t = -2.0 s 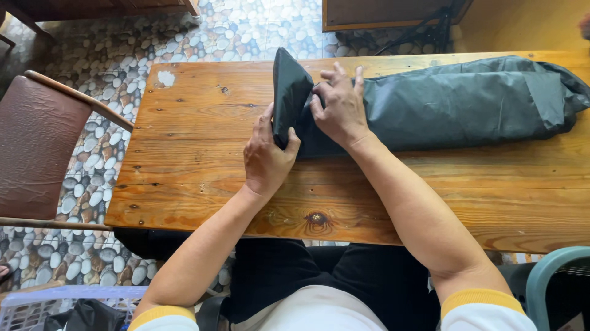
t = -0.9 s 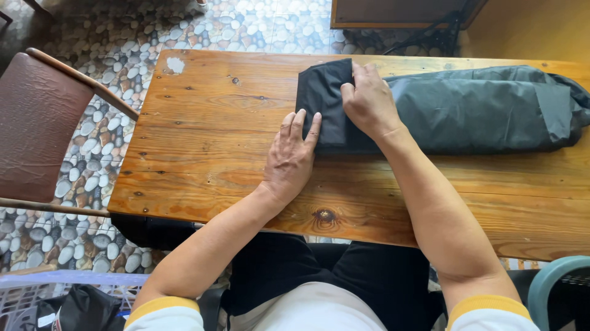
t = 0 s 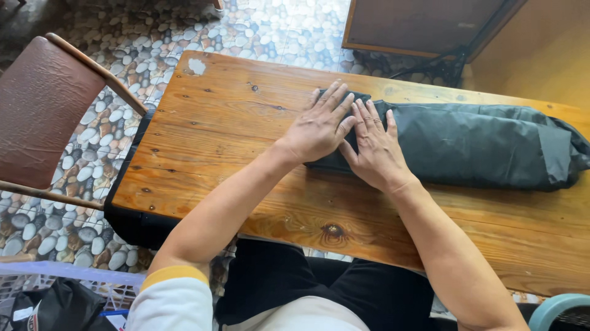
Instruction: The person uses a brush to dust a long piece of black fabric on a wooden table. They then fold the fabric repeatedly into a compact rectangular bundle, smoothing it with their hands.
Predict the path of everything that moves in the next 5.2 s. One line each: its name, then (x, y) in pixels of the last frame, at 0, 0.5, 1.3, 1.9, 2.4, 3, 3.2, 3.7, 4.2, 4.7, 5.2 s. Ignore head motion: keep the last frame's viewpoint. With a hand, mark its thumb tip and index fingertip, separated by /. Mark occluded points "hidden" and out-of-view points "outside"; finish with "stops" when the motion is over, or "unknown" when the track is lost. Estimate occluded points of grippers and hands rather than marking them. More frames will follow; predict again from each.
long black fabric: (447, 142) (435, 144) (433, 142) (432, 140) (431, 140) (431, 141) (429, 140) (437, 138) (435, 139) (425, 136) (428, 136)
left hand: (355, 120)/(352, 98) (362, 128)/(350, 105) (362, 128)/(351, 106) (362, 128)/(351, 105) (362, 128)/(351, 105) (363, 128)/(352, 105) (357, 115)/(344, 92) (330, 102)/(317, 106) (327, 101)/(317, 97) (330, 101)/(311, 77) (351, 119)/(341, 100)
right hand: (337, 142)/(351, 107) (341, 145)/(350, 114) (342, 145)/(351, 114) (343, 145)/(351, 114) (343, 146)/(351, 115) (343, 146)/(351, 114) (340, 145)/(351, 115) (340, 142)/(350, 113) (338, 141)/(350, 112) (337, 143)/(344, 114) (355, 138)/(361, 116)

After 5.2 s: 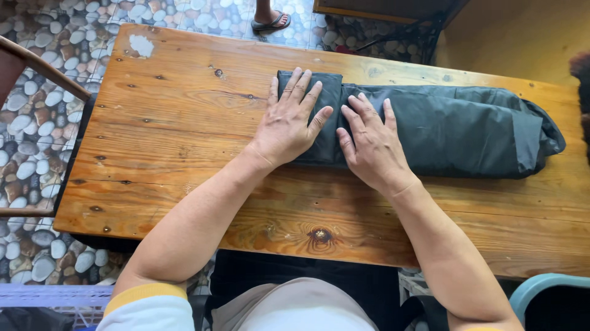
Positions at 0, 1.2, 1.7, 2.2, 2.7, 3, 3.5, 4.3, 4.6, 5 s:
long black fabric: (417, 128) (413, 128) (414, 128) (412, 128) (415, 129) (413, 131) (414, 128) (408, 127) (402, 128) (395, 127)
left hand: (333, 111)/(320, 86) (335, 118)/(326, 93) (335, 115)/(326, 93) (290, 79)/(269, 67) (291, 74)/(287, 84) (291, 80)/(286, 85) (319, 95)/(304, 69) (344, 131)/(337, 100) (343, 135)/(333, 104) (343, 132)/(330, 104)
right hand: (337, 131)/(343, 105) (330, 134)/(335, 104) (325, 135)/(335, 103) (329, 135)/(336, 103) (328, 136)/(336, 103) (328, 134)/(336, 102) (325, 134)/(335, 101) (335, 132)/(337, 105) (351, 123)/(358, 99) (375, 108)/(390, 90)

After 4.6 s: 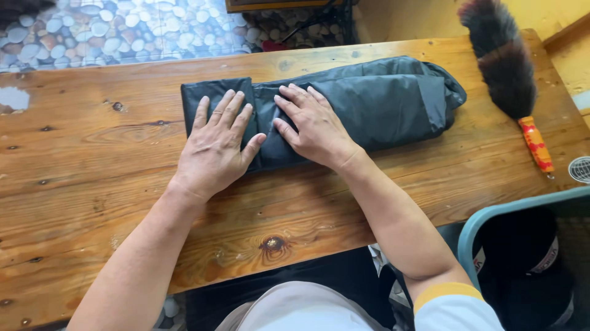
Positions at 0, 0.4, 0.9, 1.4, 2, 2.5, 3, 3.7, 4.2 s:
long black fabric: (323, 115) (316, 114) (319, 116) (320, 114) (325, 113) (335, 113) (339, 114) stops
left hand: (266, 137)/(249, 108) (265, 135)/(246, 109) (299, 124)/(283, 91) (297, 122)/(282, 87) (252, 81)/(246, 55) (210, 101)/(189, 80) (218, 141)/(188, 147) (231, 143)/(198, 133) (247, 138)/(205, 122)
right hand: (272, 122)/(274, 97) (293, 101)/(304, 79) (297, 92)/(304, 77) (355, 54)/(353, 46) (282, 123)/(279, 97) (275, 124)/(277, 104) (268, 139)/(269, 113) (272, 141)/(264, 113) (272, 135)/(267, 105)

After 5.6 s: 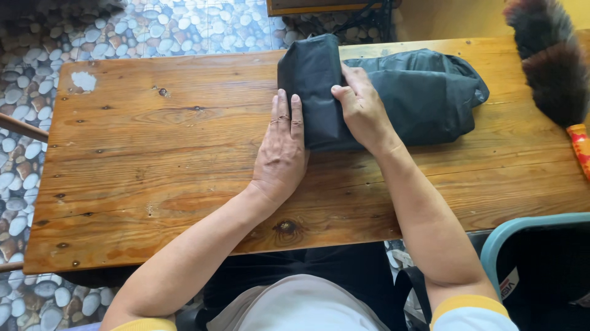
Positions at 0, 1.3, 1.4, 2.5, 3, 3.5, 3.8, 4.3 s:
long black fabric: (376, 99) (335, 104) (331, 107) (327, 107) (324, 106) (324, 111) (325, 112) (326, 118)
left hand: (297, 137)/(297, 101) (234, 119)/(204, 90) (217, 131)/(192, 109) (258, 113)/(254, 84) (277, 107)/(270, 75) (278, 108)/(267, 77) (278, 109)/(268, 77) (276, 109)/(261, 81)
right hand: (338, 86)/(331, 59) (283, 136)/(276, 100) (282, 139)/(274, 107) (277, 136)/(272, 103) (309, 104)/(311, 77) (340, 84)/(349, 71) (345, 79)/(350, 68) (351, 77)/(366, 81)

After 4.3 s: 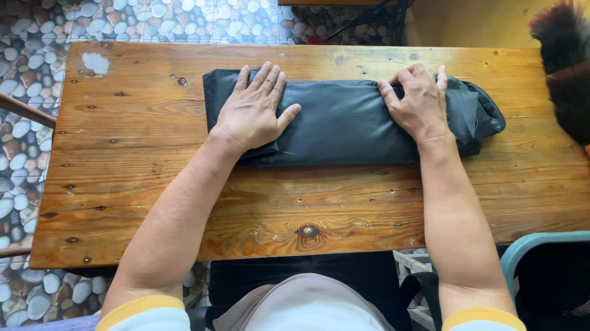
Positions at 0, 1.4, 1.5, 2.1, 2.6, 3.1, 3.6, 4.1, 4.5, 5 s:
long black fabric: (348, 121) (349, 120) (351, 120) (352, 119) (348, 120) (344, 121) (343, 119) (344, 118) (351, 115) (305, 112)
left hand: (301, 109)/(285, 78) (285, 114)/(281, 74) (281, 113)/(279, 74) (288, 110)/(279, 95) (291, 108)/(276, 95) (291, 111)/(277, 96) (292, 110)/(278, 95) stops
right hand: (377, 81)/(391, 85) (292, 147)/(285, 108) (293, 147)/(286, 108) (299, 136)/(292, 102) (395, 75)/(397, 63) (416, 148)/(403, 150) (427, 158)/(410, 155) (394, 137)/(394, 143) (376, 138)/(389, 142) (371, 160)/(372, 120)

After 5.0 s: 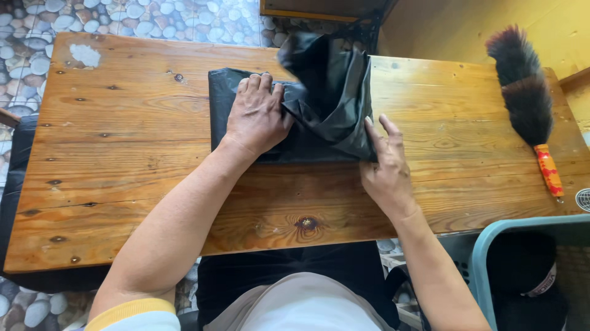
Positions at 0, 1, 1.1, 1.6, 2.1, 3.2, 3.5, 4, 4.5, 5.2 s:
long black fabric: (304, 112) (294, 115) (297, 118) (297, 118) (294, 115) stops
left hand: (291, 111)/(278, 93) (290, 130)/(288, 93) (291, 144)/(282, 100) (275, 165)/(267, 108) (247, 123)/(237, 81) (275, 155)/(275, 107) (275, 152)/(274, 105) (273, 144)/(269, 97) (274, 129)/(264, 90) (295, 146)/(275, 106)
right hand: (366, 157)/(368, 119) (330, 133)/(317, 100) (330, 130)/(316, 101) (296, 156)/(304, 104) (289, 152)/(288, 106) (304, 127)/(295, 91) (299, 129)/(291, 99) (286, 116)/(287, 98) (286, 129)/(266, 100) (315, 110)/(313, 81)

